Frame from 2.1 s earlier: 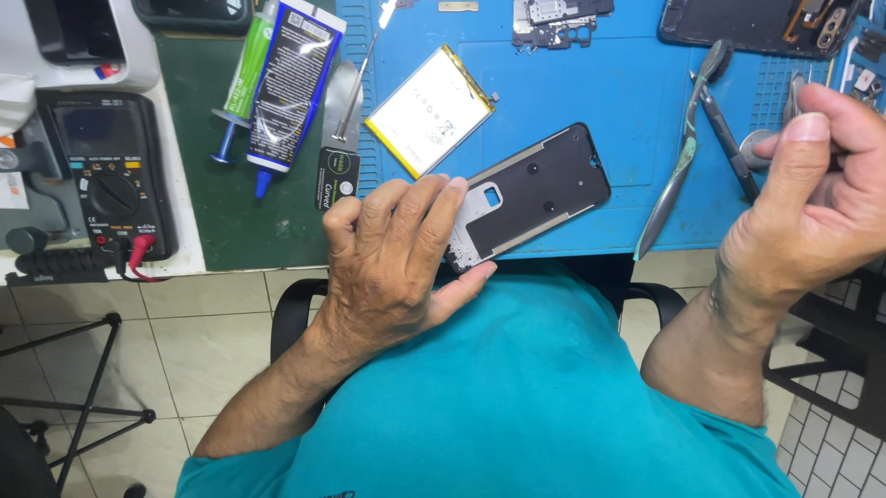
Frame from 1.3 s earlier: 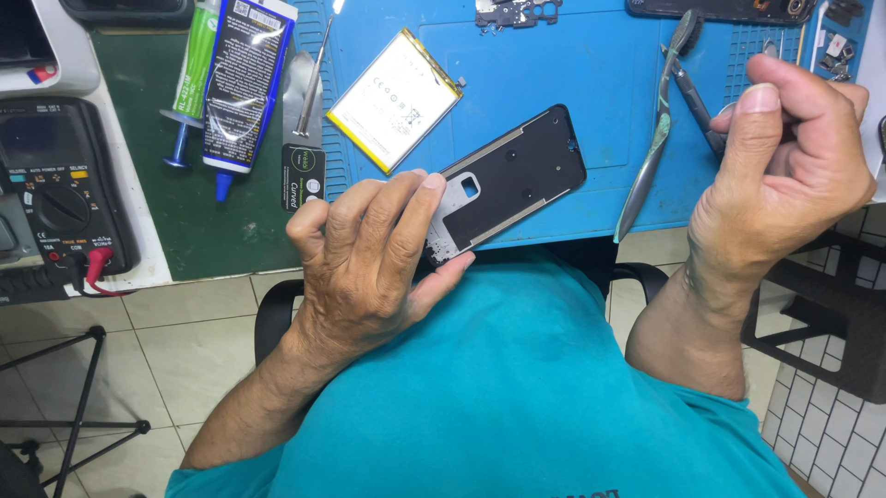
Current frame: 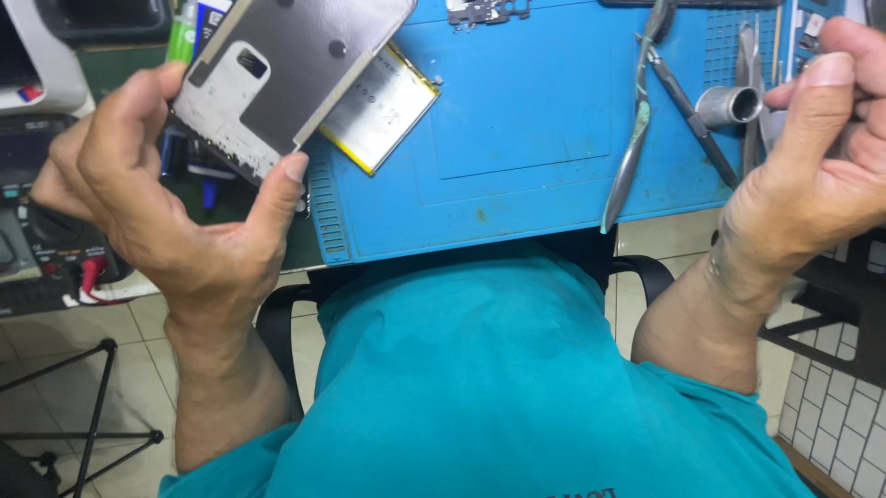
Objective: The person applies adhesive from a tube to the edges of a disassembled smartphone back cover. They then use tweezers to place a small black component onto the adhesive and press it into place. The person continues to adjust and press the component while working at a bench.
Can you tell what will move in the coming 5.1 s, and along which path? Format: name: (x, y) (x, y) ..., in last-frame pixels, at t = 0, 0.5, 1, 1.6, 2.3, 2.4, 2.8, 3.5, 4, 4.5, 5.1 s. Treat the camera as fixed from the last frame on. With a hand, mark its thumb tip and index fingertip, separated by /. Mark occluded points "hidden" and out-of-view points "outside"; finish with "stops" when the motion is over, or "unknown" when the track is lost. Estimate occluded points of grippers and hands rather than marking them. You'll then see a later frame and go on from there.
black and silver phone frame: (295, 58) (226, 60) (270, 67) (500, 171) stops
tiny black component: hidden hidden hidden hidden hidden hidden hidden hidden (490, 126) (513, 124) (520, 106)
left hand: (298, 151)/(154, 86) (236, 141)/(52, 84) (265, 173)/(108, 108) (481, 278)/(419, 187) (382, 181)/(341, 166) (382, 178)/(339, 165) (381, 164)/(334, 150) (353, 141)/(346, 132) (478, 135)/(478, 144) (499, 123)/(500, 136) (506, 106)/(513, 124)

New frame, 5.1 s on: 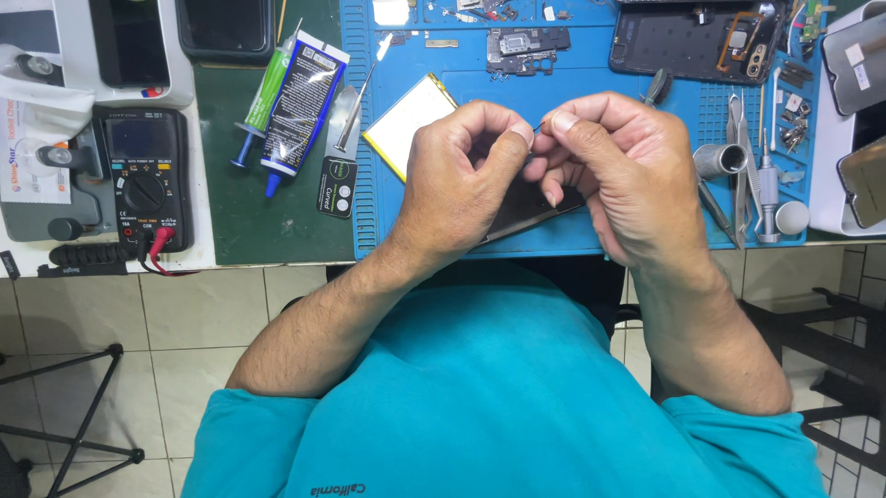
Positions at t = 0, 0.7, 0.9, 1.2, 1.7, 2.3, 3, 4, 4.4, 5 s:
black and silver phone frame: (514, 202) (523, 190) (520, 190) (514, 184) stops
tiny black component: (537, 127) (574, 136) (600, 141) (595, 165) (584, 167) stops
left hand: (526, 126)/(530, 142) (555, 192)/(533, 148) (544, 244)/(530, 134) (519, 226)/(531, 122) (516, 227)/(523, 118) (515, 228)/(521, 121) (515, 230)/(525, 122) stops
right hand: (553, 119)/(549, 131) (582, 122)/(583, 136) (609, 125)/(610, 137) (605, 153)/(604, 150) (592, 165)/(591, 158) stops

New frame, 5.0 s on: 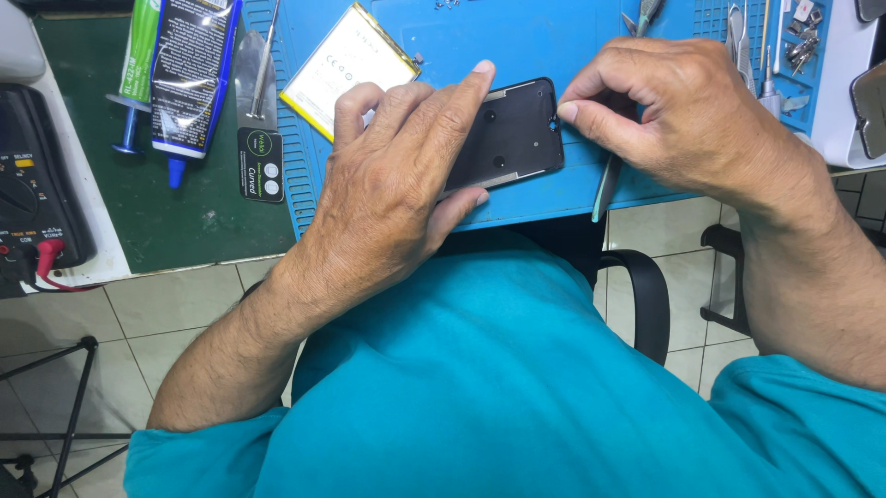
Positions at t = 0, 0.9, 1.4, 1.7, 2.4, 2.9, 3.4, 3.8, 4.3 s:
black and silver phone frame: (476, 138) (479, 136) (479, 133) (483, 133) (489, 130) (453, 114) (447, 154) (458, 155) (465, 152)
left hand: (481, 198)/(479, 73) (488, 197)/(481, 78) (492, 194)/(483, 77) (492, 193)/(483, 77) (496, 176)/(473, 67) (468, 153)/(382, 42) (373, 61)/(377, 50) (378, 68)/(381, 77) (399, 46)/(397, 73)
right hand: (566, 110)/(572, 104) (584, 136)/(571, 121) (590, 130)/(577, 120) (594, 127)/(580, 119) (612, 109)/(621, 65) (515, 76)/(507, 93) (477, 78)/(451, 73) (460, 58)/(443, 45) (463, 58)/(444, 44)

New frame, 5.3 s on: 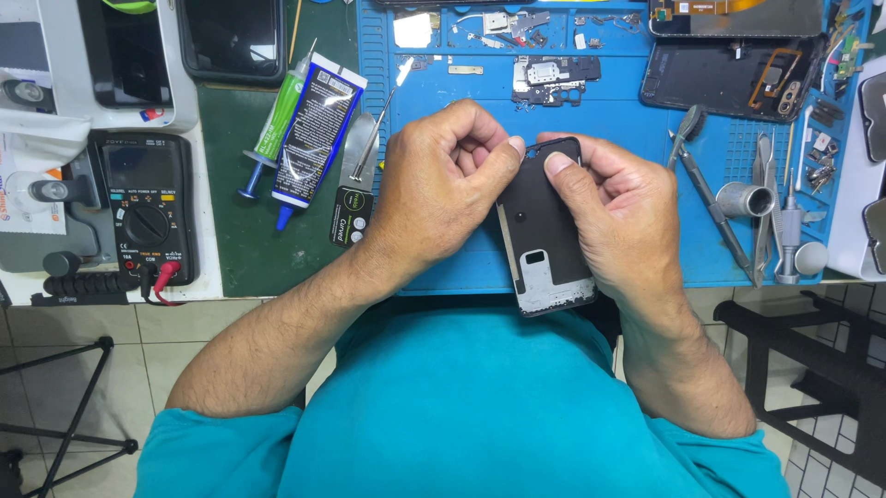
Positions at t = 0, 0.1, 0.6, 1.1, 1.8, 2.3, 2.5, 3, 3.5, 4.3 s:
right hand: (553, 158)/(540, 141) (554, 158)/(540, 141) (555, 162)/(543, 144) (548, 163)/(542, 152) (546, 160)/(542, 153) (541, 160)/(544, 173) (550, 157)/(541, 178) (564, 156)/(532, 150) (545, 159)/(531, 159) (536, 160)/(534, 170)

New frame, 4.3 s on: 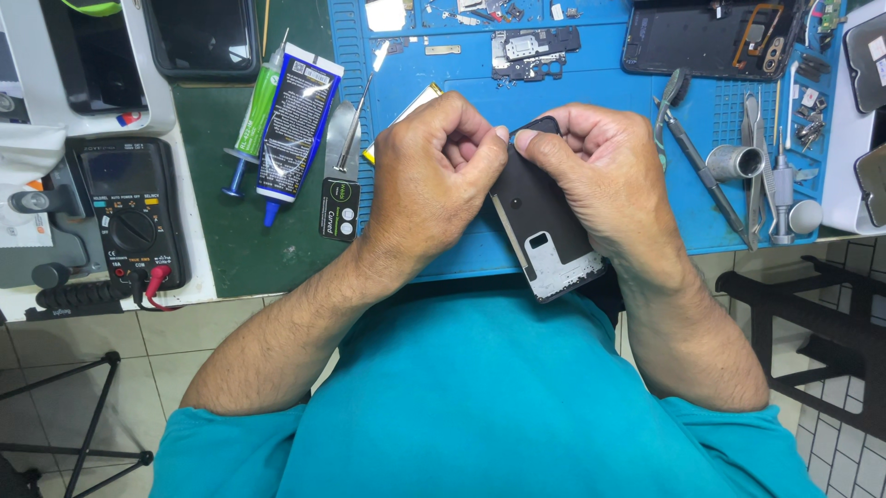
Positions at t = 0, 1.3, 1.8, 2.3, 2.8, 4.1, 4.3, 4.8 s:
black and silver phone frame: (543, 210) (542, 206) (539, 207) (546, 215) (542, 220) (561, 207) stops
left hand: (500, 131)/(484, 156) (492, 138)/(489, 154) (485, 142)/(485, 156) (469, 163)/(481, 149) (479, 181)/(433, 210) (485, 189)/(491, 161) (489, 188)/(495, 158) (494, 185)/(500, 156)
right hand: (520, 135)/(519, 145) (518, 139)/(526, 147) (533, 157)/(538, 112) (496, 222)/(534, 140) (495, 223)/(526, 160) (511, 210)/(530, 155) stops

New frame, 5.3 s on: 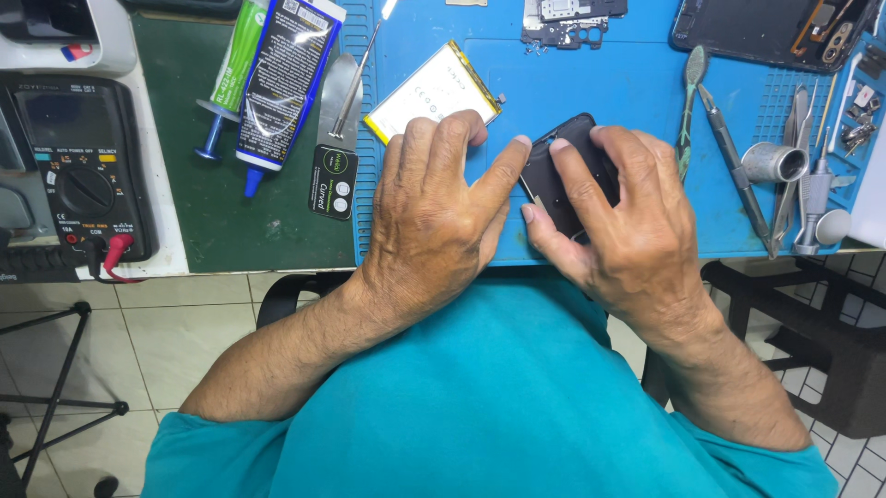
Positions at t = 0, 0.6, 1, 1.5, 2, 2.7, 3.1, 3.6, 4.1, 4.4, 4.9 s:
left hand: (510, 170)/(520, 140) (523, 169)/(476, 189) (509, 175)/(521, 148) (511, 176)/(519, 150) (509, 178)/(519, 150) (521, 177)/(536, 144) (516, 167)/(539, 138) stops
right hand: (524, 202)/(566, 147) (607, 155)/(590, 136) (566, 164)/(547, 137) (572, 164)/(554, 137) (598, 161)/(576, 139) (587, 151)/(572, 132) (572, 155)/(560, 132) (583, 158)/(562, 137) stops

